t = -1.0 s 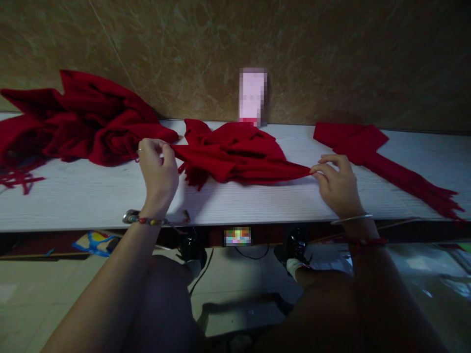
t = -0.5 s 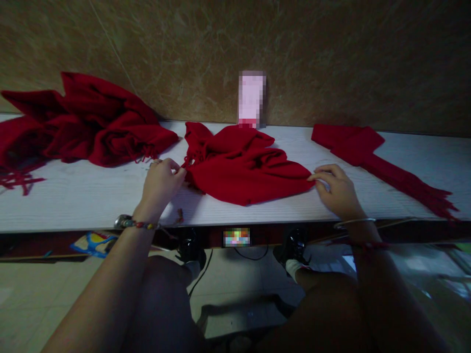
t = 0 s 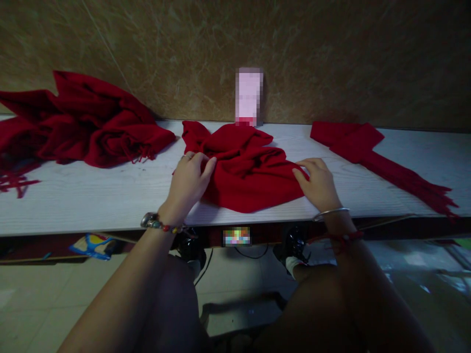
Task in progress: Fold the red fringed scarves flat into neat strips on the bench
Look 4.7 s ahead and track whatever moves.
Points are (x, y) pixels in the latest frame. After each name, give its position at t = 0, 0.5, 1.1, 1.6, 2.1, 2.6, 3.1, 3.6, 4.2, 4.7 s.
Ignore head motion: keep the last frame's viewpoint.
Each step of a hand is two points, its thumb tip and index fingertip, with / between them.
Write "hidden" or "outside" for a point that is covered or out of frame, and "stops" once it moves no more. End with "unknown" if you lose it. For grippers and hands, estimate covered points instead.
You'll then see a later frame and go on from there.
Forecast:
red fringed scarf: (241, 169) (244, 170) (243, 173) (240, 176) stops
left hand: (213, 159)/(211, 167) (231, 161)/(228, 169) (199, 153)/(200, 157) (198, 169)/(196, 177) (221, 174)/(223, 169) (221, 175)/(223, 170) (194, 161)/(197, 161) (159, 175)/(163, 173) (206, 161)/(207, 161) (203, 159)/(207, 160)
right hand: (294, 170)/(290, 166) (287, 169)/(281, 172) (306, 167)/(300, 171) (298, 174)/(297, 179) (280, 172)/(277, 172) (280, 172)/(276, 172) (294, 169)/(289, 171) (307, 171)/(303, 172) (274, 174)/(271, 167) (285, 166)/(281, 169)

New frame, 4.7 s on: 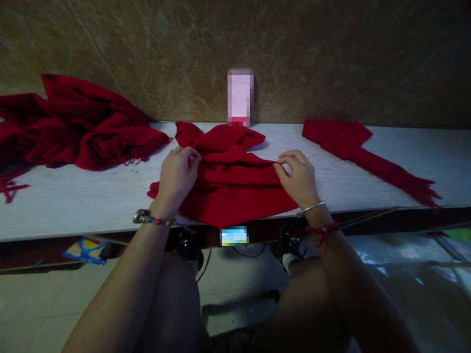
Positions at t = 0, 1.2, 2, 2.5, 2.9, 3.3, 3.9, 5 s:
left hand: (195, 159)/(200, 161) (195, 167)/(197, 164) (182, 157)/(182, 159) (157, 166)/(156, 167) (188, 163)/(195, 158) (209, 159)/(214, 147) (197, 153)/(202, 153) (213, 171)/(217, 166)
right hand: (276, 164)/(272, 167) (258, 177)/(257, 180) (273, 169)/(271, 173) (300, 168)/(297, 171) (275, 168)/(269, 164) (260, 173)/(255, 171) (278, 161)/(274, 166) (262, 175)/(258, 179)

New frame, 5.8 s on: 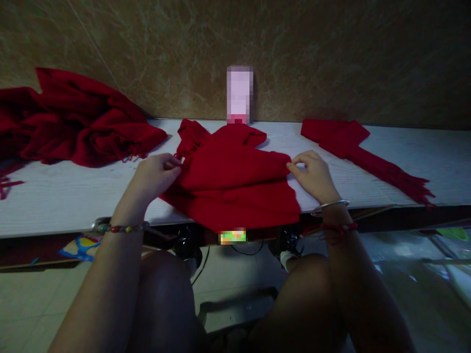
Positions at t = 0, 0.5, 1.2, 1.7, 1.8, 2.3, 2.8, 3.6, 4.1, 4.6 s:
left hand: (176, 168)/(179, 166) (195, 155)/(197, 149) (204, 162)/(207, 154) (187, 149)/(190, 148) (195, 159)/(195, 163) (200, 154)/(201, 152) (208, 163)/(212, 160) (165, 141)/(167, 136) (186, 166)/(181, 168) (181, 151)/(180, 147)
right hand: (288, 166)/(289, 170) (277, 159)/(276, 148) (275, 162)/(273, 163) (283, 158)/(279, 162) (274, 173)/(272, 180) (264, 171)/(257, 155) (256, 183)/(250, 186) (298, 150)/(293, 151) (275, 176)/(275, 166) (278, 164)/(277, 169)

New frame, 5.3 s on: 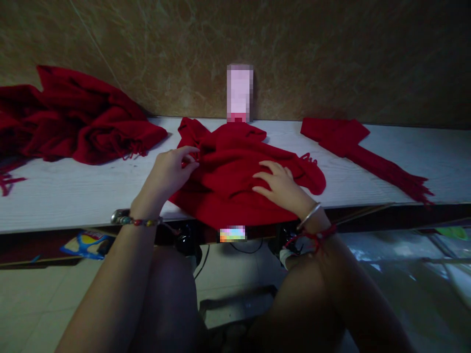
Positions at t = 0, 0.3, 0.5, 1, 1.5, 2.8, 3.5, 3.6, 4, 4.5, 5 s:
red fringed scarf: (235, 176) (236, 175) (238, 175) (239, 171) (242, 171) (242, 168) (242, 162) (244, 159) (243, 163) (243, 163) (252, 153)
left hand: (196, 163)/(200, 153) (202, 159)/(201, 147) (216, 177)/(212, 152) (202, 161)/(206, 150) (212, 166)/(210, 155) (190, 152)/(195, 149) (184, 135)/(189, 129) (184, 132)/(187, 127) (210, 157)/(204, 148) (199, 179)/(202, 160) (157, 135)/(142, 125)
right hand: (257, 182)/(254, 176) (262, 168)/(259, 172) (303, 149)/(296, 153) (260, 181)/(257, 170) (293, 158)/(285, 158) (261, 196)/(258, 200) (288, 160)/(283, 163) (295, 153)/(291, 155) (284, 162)/(281, 163) (265, 198)/(262, 204) (351, 145)/(348, 148)

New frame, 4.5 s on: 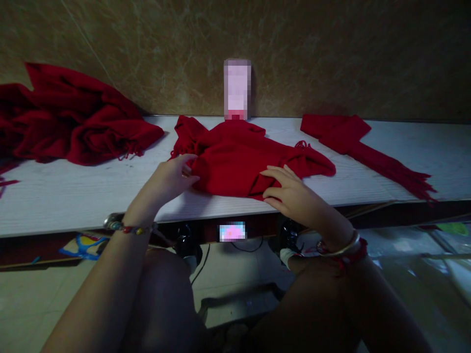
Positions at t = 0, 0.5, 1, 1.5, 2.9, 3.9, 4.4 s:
red fringed scarf: (241, 162) (250, 151) (243, 161) (240, 159) (245, 160) (247, 157) (251, 157)
left hand: (197, 178)/(199, 160) (150, 134)/(133, 123) (191, 162)/(182, 144) (211, 173)/(208, 159) (230, 170)/(227, 172) (208, 152)/(206, 157) (149, 144)/(148, 149)
right hand: (265, 197)/(261, 203) (353, 141)/(349, 145) (297, 165)/(285, 160) (256, 180)/(248, 170) (266, 179)/(261, 179) (292, 162)/(286, 166) (323, 159)/(320, 157)

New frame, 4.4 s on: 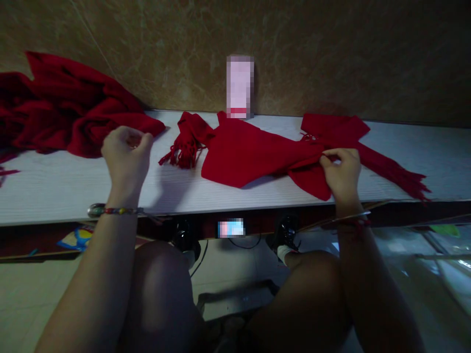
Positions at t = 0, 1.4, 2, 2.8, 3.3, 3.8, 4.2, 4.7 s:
red fringed scarf: (252, 154) (252, 152) (248, 150) (256, 145) (248, 149) (246, 156) stops
left hand: (152, 137)/(151, 142) (216, 151)/(217, 143) (213, 147)/(215, 144) (228, 157)/(236, 143) (181, 142)/(181, 133) (218, 167)/(229, 159) (226, 162)/(228, 165) (175, 116)/(177, 120)
right hand: (322, 157)/(319, 155) (289, 157)/(290, 153) (266, 173)/(259, 175) (299, 141)/(299, 143) (312, 140)/(312, 141) (282, 169)/(271, 162) (255, 177)/(251, 177) (308, 143)/(306, 147)

